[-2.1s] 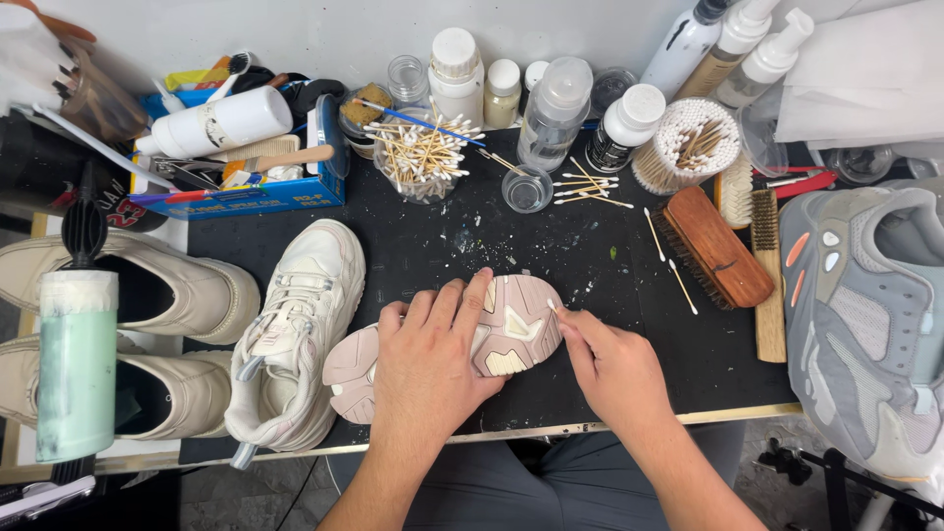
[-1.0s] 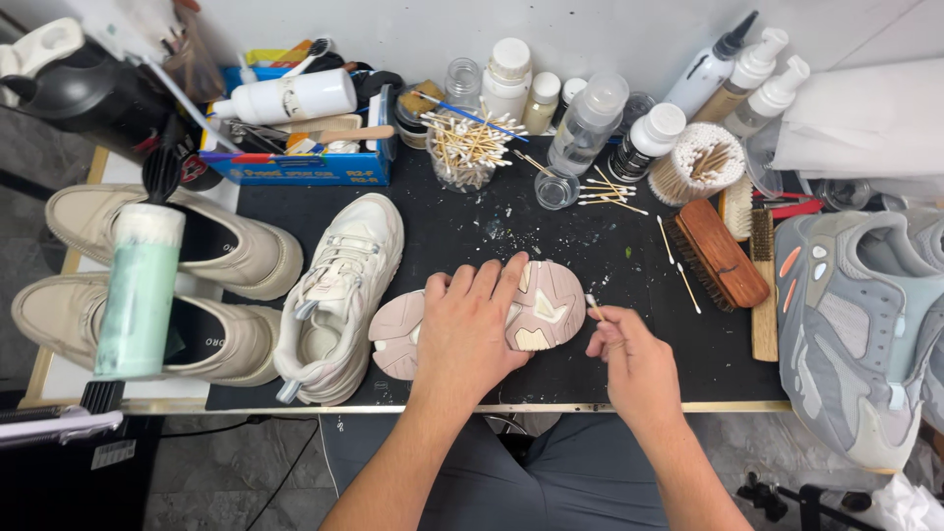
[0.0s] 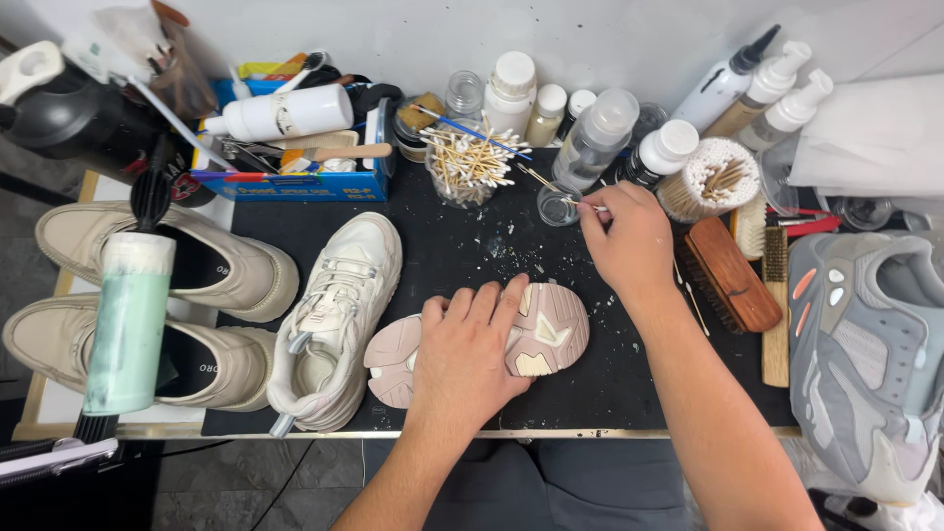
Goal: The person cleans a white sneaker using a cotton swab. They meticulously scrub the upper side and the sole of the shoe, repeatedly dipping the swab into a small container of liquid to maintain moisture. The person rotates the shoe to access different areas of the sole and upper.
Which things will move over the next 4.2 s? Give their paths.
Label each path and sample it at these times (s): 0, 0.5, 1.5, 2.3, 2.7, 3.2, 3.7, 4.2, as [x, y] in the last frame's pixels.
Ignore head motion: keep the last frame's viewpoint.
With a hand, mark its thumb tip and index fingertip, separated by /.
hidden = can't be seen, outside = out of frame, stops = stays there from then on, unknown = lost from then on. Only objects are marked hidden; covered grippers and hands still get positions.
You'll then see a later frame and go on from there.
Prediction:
wooden cotton swab: [588, 205] [605, 353] [603, 352] [596, 337] [602, 370] [590, 351] [592, 359] [595, 361]
right hand: [582, 208]/[589, 206] [608, 360]/[606, 346] [604, 366]/[598, 345] [597, 351]/[593, 335] [606, 385]/[602, 364] [596, 368]/[588, 353] [594, 371]/[587, 360] [599, 374]/[591, 363]

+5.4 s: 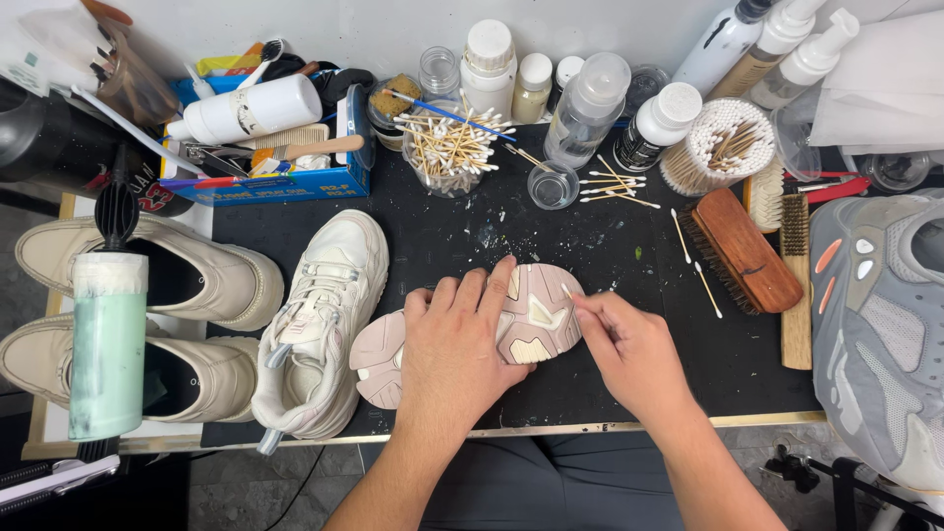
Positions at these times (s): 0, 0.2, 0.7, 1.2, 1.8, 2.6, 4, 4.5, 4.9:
wooden cotton swab: [575, 301] [575, 303] [570, 283] [566, 278] [484, 186] hidden hidden hidden hidden
wooden cotton swab: [639, 201] [639, 201] [639, 201] [639, 201] [639, 201] [636, 198] [565, 184] [569, 191] [595, 358]
right hand: [581, 316]/[574, 306] [580, 316]/[574, 305] [571, 298]/[567, 288] [570, 299]/[566, 289] [496, 197]/[494, 185] [641, 212]/[647, 201] [586, 194]/[570, 184] [587, 206]/[577, 188] [600, 365]/[604, 363]

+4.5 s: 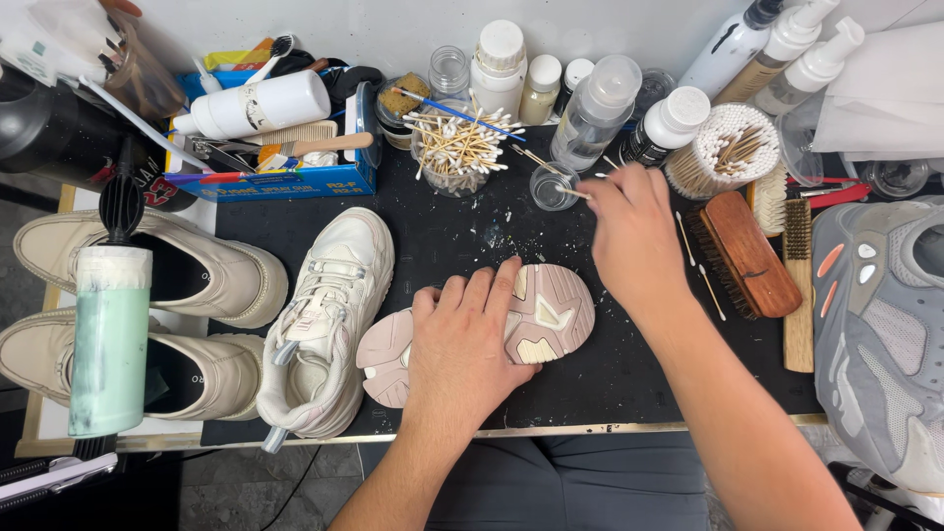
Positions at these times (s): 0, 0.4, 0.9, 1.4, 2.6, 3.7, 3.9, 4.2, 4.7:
wooden cotton swab: [577, 193] [599, 360] [594, 344] [592, 343] [593, 323] [586, 319] [576, 290] [574, 288] [582, 320]
right hand: [595, 209]/[585, 191] [604, 367]/[608, 365] [591, 356]/[589, 338] [590, 356]/[589, 341] [586, 324]/[585, 316] [576, 319]/[581, 312] [573, 295]/[578, 292] [571, 296]/[572, 290] [574, 324]/[576, 314]

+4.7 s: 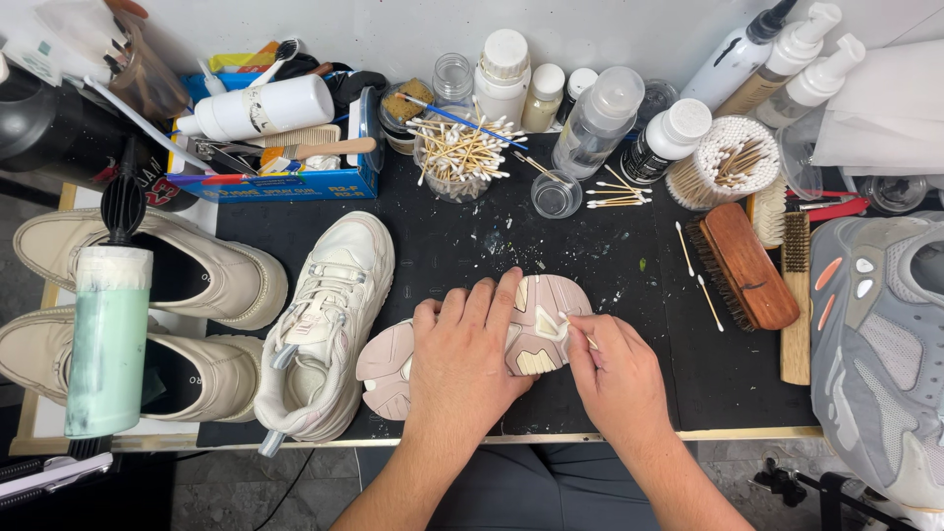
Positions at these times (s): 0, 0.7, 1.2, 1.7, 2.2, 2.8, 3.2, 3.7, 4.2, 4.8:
wooden cotton swab: [580, 330] [561, 289] [608, 330] [600, 324] [591, 327] [604, 324] [477, 148] hidden hidden hidden
left hand: [531, 374]/[512, 269] [529, 377]/[515, 270] [546, 389]/[533, 273] [470, 430]/[395, 364] [370, 444]/[294, 398] [307, 427]/[262, 394] [479, 341]/[466, 300] [537, 383]/[485, 276] [537, 391]/[487, 278] [535, 395]/[488, 277]
right hand: [572, 334]/[574, 324] [554, 291]/[559, 287] [596, 326]/[599, 321] [586, 322]/[592, 319] [582, 322]/[584, 318] [596, 313]/[593, 310] [471, 155]/[467, 139] [644, 215]/[650, 197] [652, 225]/[658, 212] [647, 216]/[655, 215]

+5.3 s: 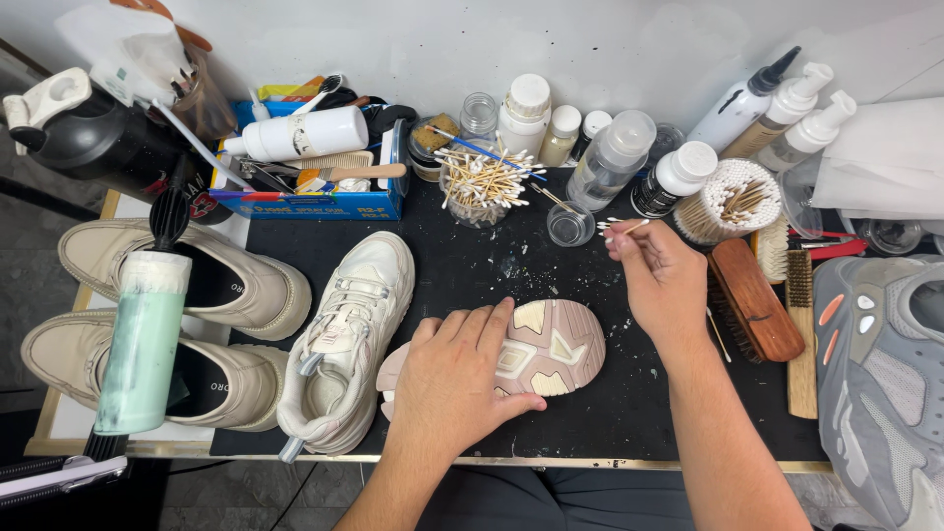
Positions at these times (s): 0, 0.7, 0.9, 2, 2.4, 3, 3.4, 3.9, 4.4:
wooden cotton swab: [625, 230] [586, 221] [583, 230] [564, 344] [562, 338] [561, 360] [556, 346] [561, 359] [562, 360]
right hand: [620, 238]/[613, 229] [581, 226]/[582, 220] [580, 234]/[583, 228] [553, 336]/[569, 348] [553, 330]/[569, 343] [550, 354]/[568, 371] [543, 339]/[561, 352] [549, 357]/[566, 369] [547, 354]/[565, 370]

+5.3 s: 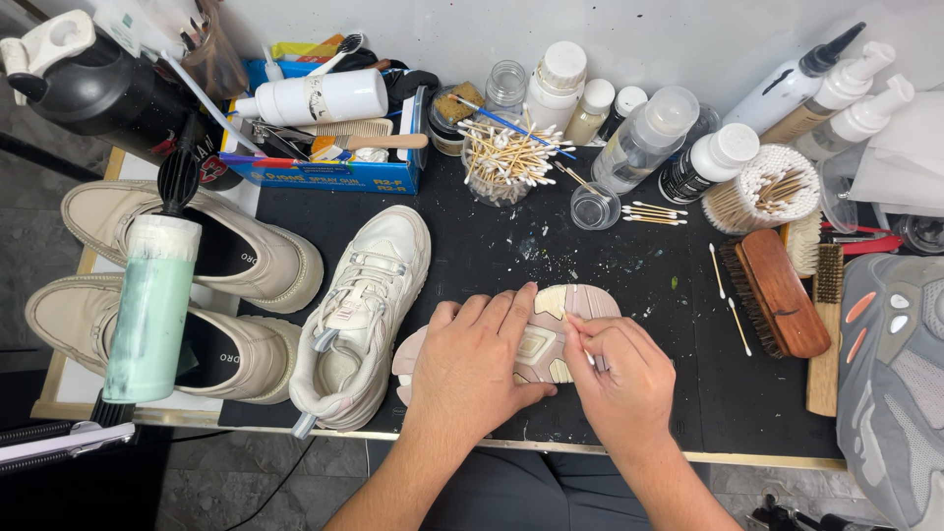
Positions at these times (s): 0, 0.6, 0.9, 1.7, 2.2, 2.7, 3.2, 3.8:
wooden cotton swab: [580, 339] [581, 346] [572, 333] [569, 328] [567, 327] [563, 320] [559, 327] [554, 312]
right hand: [566, 326]/[585, 344] [574, 344]/[590, 358] [561, 326]/[580, 341] [556, 321]/[572, 333] [554, 324]/[574, 339] [552, 317]/[567, 326] [548, 322]/[564, 335] [549, 313]/[564, 323]

